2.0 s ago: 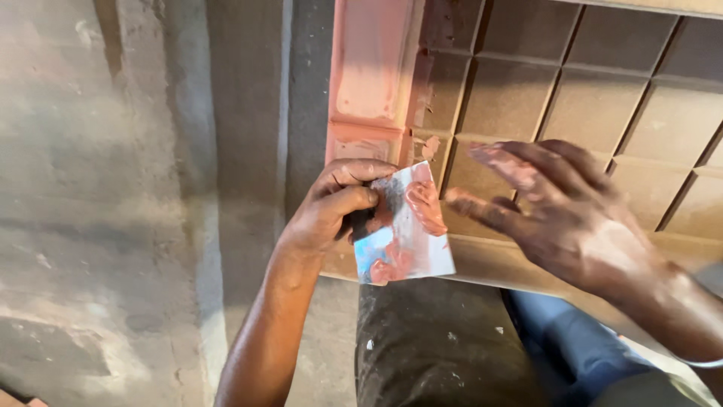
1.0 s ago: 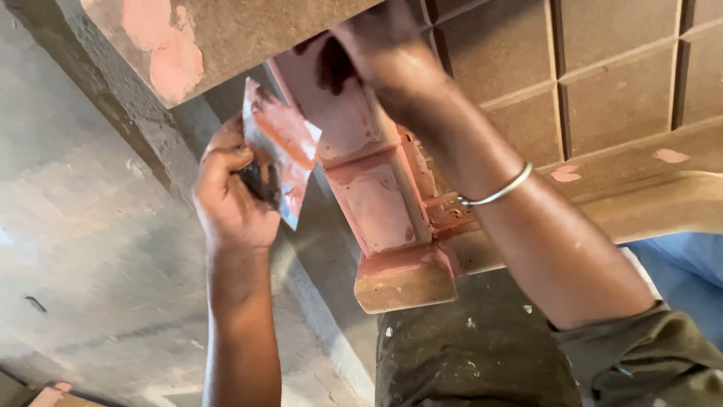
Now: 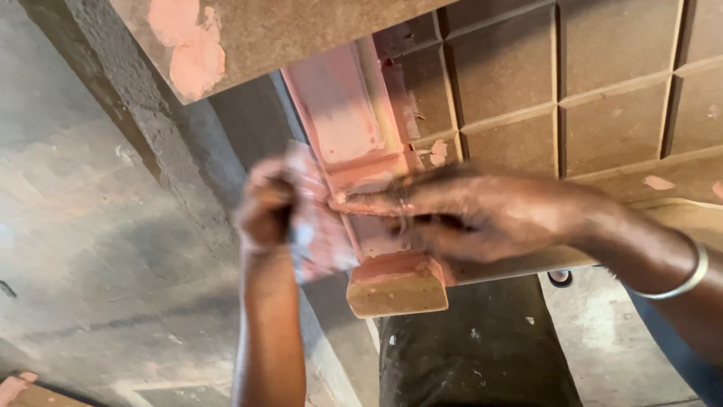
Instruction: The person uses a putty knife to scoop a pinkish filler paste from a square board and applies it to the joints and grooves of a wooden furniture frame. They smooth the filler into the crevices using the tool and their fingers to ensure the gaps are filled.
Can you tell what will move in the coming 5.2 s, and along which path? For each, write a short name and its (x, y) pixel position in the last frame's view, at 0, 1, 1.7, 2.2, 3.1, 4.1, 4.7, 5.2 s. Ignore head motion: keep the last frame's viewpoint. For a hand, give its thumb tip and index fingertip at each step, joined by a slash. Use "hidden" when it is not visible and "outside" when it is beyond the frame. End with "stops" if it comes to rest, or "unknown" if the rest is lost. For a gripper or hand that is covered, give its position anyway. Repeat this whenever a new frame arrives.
putty knife with black handle and filler-smeared metal blade: (315, 215) (313, 206) (296, 184) (344, 212) (284, 199) (301, 295) outside outside
left hand: (279, 195)/(307, 180) (279, 199)/(296, 166) (269, 173)/(290, 136) (310, 194)/(337, 167) (258, 192)/(278, 158) (280, 305)/(285, 275) outside outside

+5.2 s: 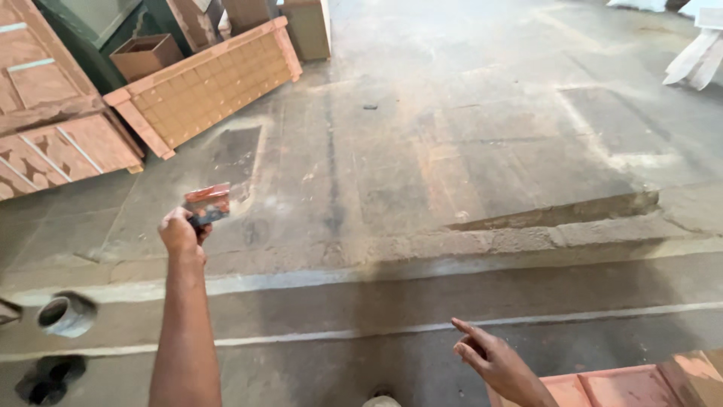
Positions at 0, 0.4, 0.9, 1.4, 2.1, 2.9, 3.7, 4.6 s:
putty knife with black handle and filler-smeared metal blade: (207, 207) (247, 86) (415, 144) (585, 366) (616, 373) (614, 356) (623, 367) (593, 338)
left hand: (185, 210)/(189, 209) (220, 86)/(226, 90) (392, 129)/(396, 135) (587, 344)/(599, 356) (621, 356)/(633, 369) (618, 337)/(640, 354) (626, 341)/(642, 354) (595, 323)/(613, 335)
right hand: (459, 350)/(456, 322) (468, 344)/(466, 314) (539, 360)/(541, 337) outside outside outside/(663, 385) outside outside/(697, 400)

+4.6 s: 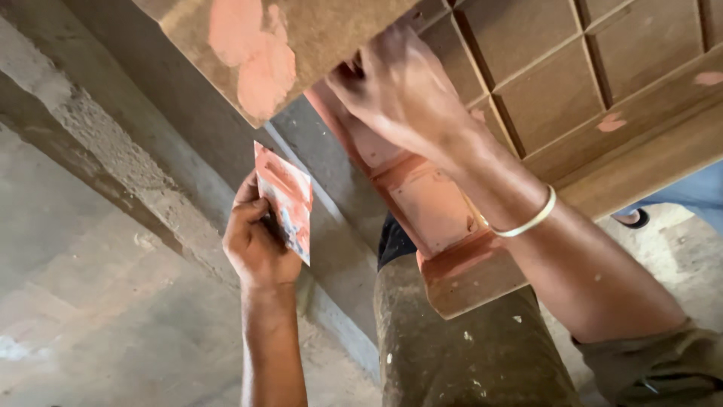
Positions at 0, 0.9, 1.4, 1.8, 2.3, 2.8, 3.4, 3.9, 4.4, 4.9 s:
putty knife with black handle and filler-smeared metal blade: (284, 205) (287, 209) (289, 216) (288, 234) (343, 250) (332, 235) (325, 248) (350, 282) (333, 272) (346, 256)
left hand: (258, 207)/(270, 166) (250, 201)/(268, 166) (256, 211)/(272, 177) (257, 230)/(273, 196) (309, 227)/(334, 196) (299, 233)/(308, 199) (309, 266)/(305, 237) (318, 280)/(330, 252) (304, 267)/(321, 235) (315, 249)/(336, 222)
right hand: (356, 83)/(336, 51) (401, 137)/(346, 111) unknown

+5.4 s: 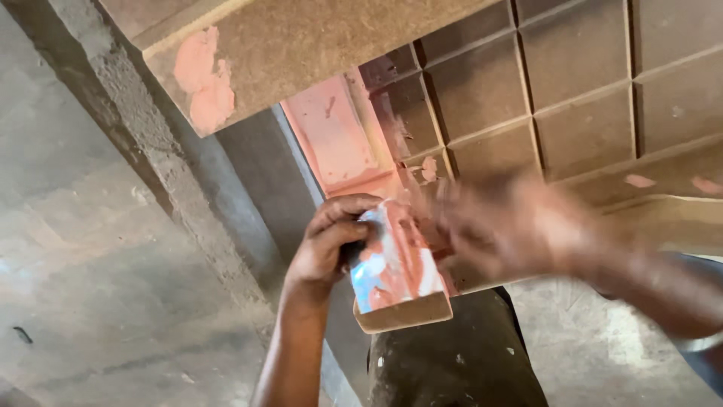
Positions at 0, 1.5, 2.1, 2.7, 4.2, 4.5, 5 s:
putty knife with black handle and filler-smeared metal blade: (391, 257) (385, 268) (371, 258) (356, 272) (345, 265) (327, 228) (313, 197)
left hand: (357, 230)/(379, 208) (355, 240)/(376, 221) (344, 241)/(368, 223) (330, 249)/(350, 232) (316, 244)/(345, 224) (307, 199)/(337, 187) (306, 164)/(334, 168)
right hand: (449, 211)/(412, 174) (460, 254)/(403, 223) (436, 166)/(412, 146) (432, 184)/(395, 153) (391, 166)/(414, 110) (399, 250)/(431, 193) (374, 256)/(404, 227)

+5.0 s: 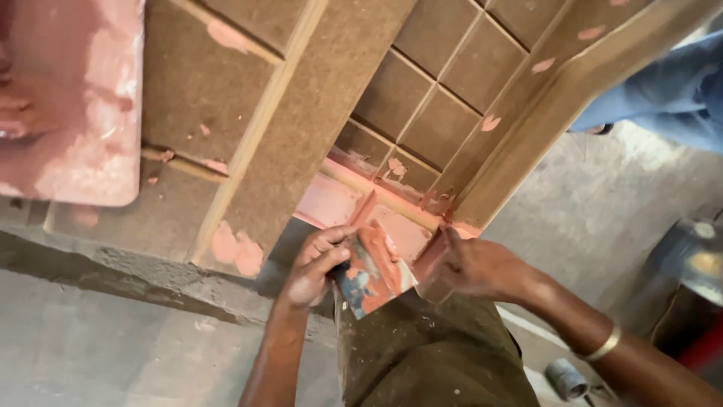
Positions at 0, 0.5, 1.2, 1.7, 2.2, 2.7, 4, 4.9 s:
putty knife with black handle and filler-smeared metal blade: (372, 269) (379, 277) (381, 279) (461, 347) outside outside outside outside
left hand: (346, 252)/(364, 233) (367, 254)/(385, 242) (362, 257)/(375, 240) (452, 328)/(476, 307) outside outside outside outside
right hand: (448, 268)/(444, 223) (466, 295)/(457, 267) (447, 260)/(445, 220) outside outside outside outside outside

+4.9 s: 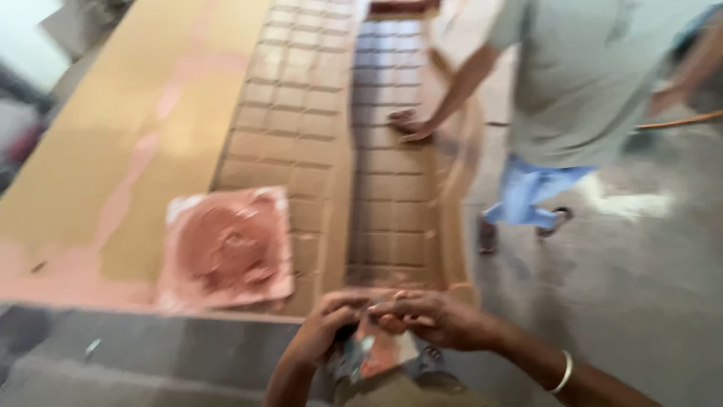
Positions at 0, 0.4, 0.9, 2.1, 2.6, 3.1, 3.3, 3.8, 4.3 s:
putty knife with black handle and filler-smeared metal blade: (376, 345) (248, 290) (251, 291) (440, 339) (434, 315) (410, 335) (416, 298) (411, 276) (405, 284)
left hand: (357, 310)/(376, 298) (232, 286)/(246, 271) (230, 283)/(247, 273) (435, 306)/(455, 308) (434, 287)/(448, 298) (415, 307)/(430, 311) (414, 279)/(429, 277) (413, 258)/(433, 266) (407, 263)/(427, 271)
right hand: (400, 330)/(371, 309) (310, 275)/(306, 249) (284, 274)/(299, 226) (454, 367)/(478, 318) (436, 344)/(476, 312) (415, 334)/(464, 312) (421, 337)/(456, 311) (430, 313)/(458, 280) (413, 320)/(448, 281)

